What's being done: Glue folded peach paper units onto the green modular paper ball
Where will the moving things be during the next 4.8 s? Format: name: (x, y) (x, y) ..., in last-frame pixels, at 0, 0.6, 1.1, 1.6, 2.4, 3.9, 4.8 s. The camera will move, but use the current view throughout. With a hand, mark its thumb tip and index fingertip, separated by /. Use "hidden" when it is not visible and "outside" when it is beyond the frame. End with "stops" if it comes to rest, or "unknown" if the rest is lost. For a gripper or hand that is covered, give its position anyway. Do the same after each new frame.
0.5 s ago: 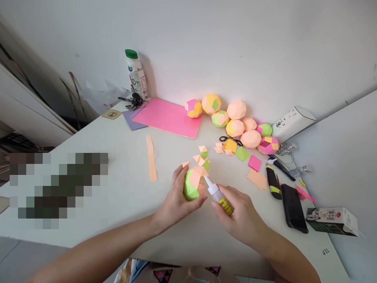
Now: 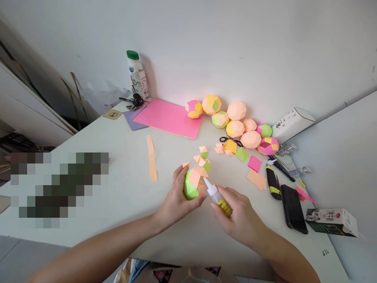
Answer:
green and peach unfinished paper ball: (194, 184) (194, 184) (193, 184) (194, 185) (196, 191) stops
left hand: (203, 194)/(191, 165) (203, 194)/(191, 165) (203, 193)/(191, 165) (204, 194)/(193, 166) (203, 189)/(201, 173) stops
right hand: (217, 204)/(211, 193) (216, 203)/(211, 187) (217, 202)/(215, 184) (216, 202)/(213, 183) (218, 203)/(214, 182) stops

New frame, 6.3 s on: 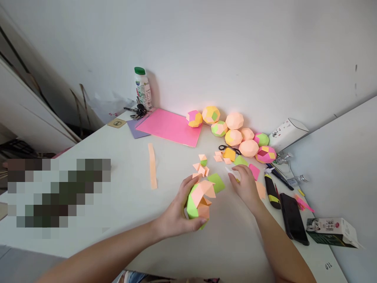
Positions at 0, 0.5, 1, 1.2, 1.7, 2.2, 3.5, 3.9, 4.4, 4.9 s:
green and peach unfinished paper ball: (200, 201) (202, 203) (203, 203) (203, 203) (201, 208) (199, 207) (199, 219) stops
folded peach paper unit: (208, 189) (210, 192) (210, 193) (211, 194) (208, 195) (207, 195) (209, 187) (208, 188) (221, 201) (207, 247)
left hand: (206, 219)/(202, 176) (204, 220)/(202, 179) (203, 219)/(203, 181) (203, 219)/(203, 182) (200, 203)/(202, 181) (200, 202)/(202, 181) (185, 195)/(206, 181) (190, 212)/(211, 191) (179, 176)/(191, 187) (183, 172)/(191, 185)
right hand: (231, 175)/(232, 171) (213, 194)/(204, 200) (213, 191)/(209, 202) (212, 193)/(212, 204) (208, 197)/(208, 207) (203, 201)/(204, 208) (211, 188)/(209, 188) (212, 191)/(212, 187) (223, 199)/(224, 202) (209, 251)/(211, 248)

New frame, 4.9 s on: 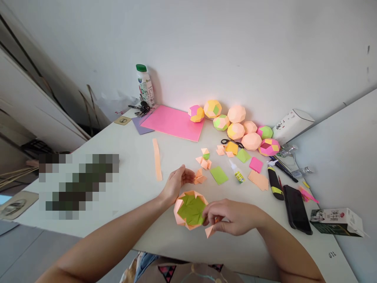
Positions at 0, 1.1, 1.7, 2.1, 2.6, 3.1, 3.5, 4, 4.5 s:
green and peach unfinished paper ball: (191, 209) (196, 185) (196, 190) (197, 192) stops
folded peach paper unit: (209, 231) (214, 190) (208, 198) (208, 201) (208, 200) (208, 201) (208, 202) stops
left hand: (186, 165)/(194, 176) (191, 170)/(206, 178) (194, 178)/(200, 169) (198, 184)/(200, 171) (197, 181)/(202, 172) stops
right hand: (211, 234)/(214, 232) (218, 187)/(221, 192) (211, 194)/(214, 200) (211, 195)/(213, 199) (211, 195)/(213, 199) (210, 195)/(212, 199) (210, 196)/(213, 200) (210, 198)/(213, 205) (212, 199)/(215, 205)

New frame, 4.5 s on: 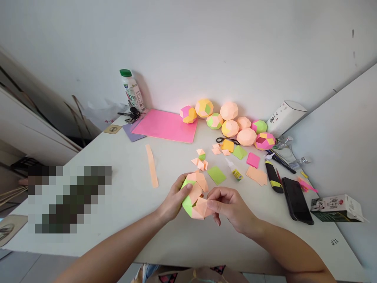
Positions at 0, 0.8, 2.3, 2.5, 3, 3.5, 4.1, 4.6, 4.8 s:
folded peach paper unit: (203, 208) (203, 208) (206, 205) (206, 205) (207, 202) (207, 198) (210, 196) stops
left hand: (192, 182)/(196, 176) (192, 181)/(196, 176) (199, 215)/(200, 173) (204, 215)/(202, 179) (205, 211)/(202, 177) (204, 206)/(198, 175) (206, 203)/(199, 174) stops
right hand: (208, 202)/(212, 208) (207, 202)/(212, 208) (209, 199)/(211, 201) (211, 198)/(211, 199) (212, 196)/(217, 191) (208, 194)/(205, 195) (207, 194)/(208, 200) stops

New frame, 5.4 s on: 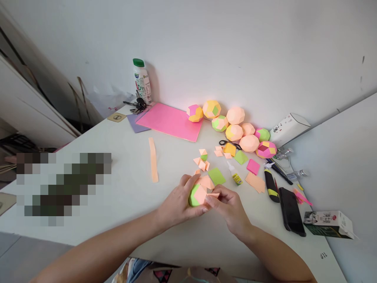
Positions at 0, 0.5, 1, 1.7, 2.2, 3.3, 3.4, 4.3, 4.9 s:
green and peach unfinished paper ball: (201, 193) (201, 193) (202, 194) (208, 208) (207, 207) (208, 221) (208, 221) (207, 218) (209, 201)
folded peach paper unit: (212, 197) (211, 195) (213, 195) (213, 196) (205, 193) (203, 209) (202, 209) (202, 207) (213, 191)
left hand: (208, 208)/(202, 176) (208, 207)/(200, 175) (209, 210)/(202, 177) (203, 189)/(206, 184) (198, 190)/(198, 187) (205, 216)/(204, 216) (205, 216)/(205, 215) (207, 214)/(199, 218) (197, 187)/(204, 183)
right hand: (208, 196)/(209, 204) (208, 195)/(209, 204) (207, 195)/(213, 205) (215, 185)/(207, 194) (218, 202)/(216, 204) (211, 214)/(214, 216) (210, 214)/(214, 217) (207, 211)/(209, 215) (221, 192)/(224, 198)

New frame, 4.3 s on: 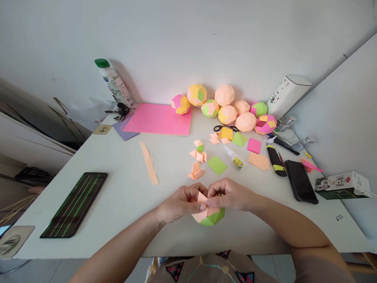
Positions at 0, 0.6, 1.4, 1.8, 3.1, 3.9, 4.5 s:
green and peach unfinished paper ball: (209, 210) (207, 193) (208, 200) (205, 205) (208, 205) (209, 206) (208, 202)
folded peach paper unit: (202, 200) (210, 182) (209, 190) (212, 197) (214, 195) (220, 199) (220, 203)
left hand: (207, 206)/(201, 211) (191, 182)/(200, 175) (199, 199)/(203, 171) (200, 205)/(204, 174) (198, 185)/(206, 177) (194, 188)/(201, 179) (199, 209)/(206, 178)
right hand: (207, 203)/(211, 206) (217, 182)/(223, 186) (212, 190)/(217, 192) (208, 204)/(211, 203) (209, 202)/(214, 203) (217, 210)/(220, 206) (217, 213)/(219, 211)

